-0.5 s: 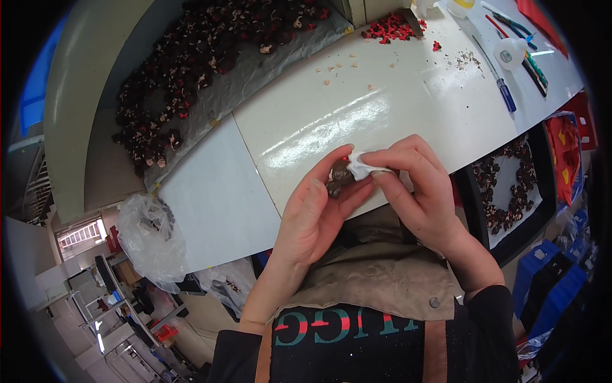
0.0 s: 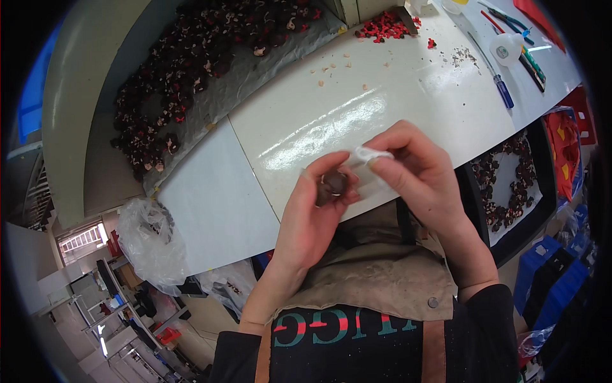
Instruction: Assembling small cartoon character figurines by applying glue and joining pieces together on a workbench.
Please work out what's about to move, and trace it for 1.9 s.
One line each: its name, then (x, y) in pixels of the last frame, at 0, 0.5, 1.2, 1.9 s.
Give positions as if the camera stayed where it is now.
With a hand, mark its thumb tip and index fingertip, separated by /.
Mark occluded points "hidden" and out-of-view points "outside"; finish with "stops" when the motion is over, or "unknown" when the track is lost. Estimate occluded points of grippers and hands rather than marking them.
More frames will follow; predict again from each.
small dark brown figurine: (331, 187) (320, 176) (315, 177) (309, 179)
small white wiping cloth: (369, 155) (330, 188) (335, 173) (327, 174)
left hand: (308, 177)/(340, 157) (282, 164)/(336, 155) (280, 165)/(331, 156) (273, 169)/(320, 157)
right hand: (376, 166)/(368, 152) (351, 196)/(336, 186) (356, 174)/(346, 166) (344, 184)/(327, 170)

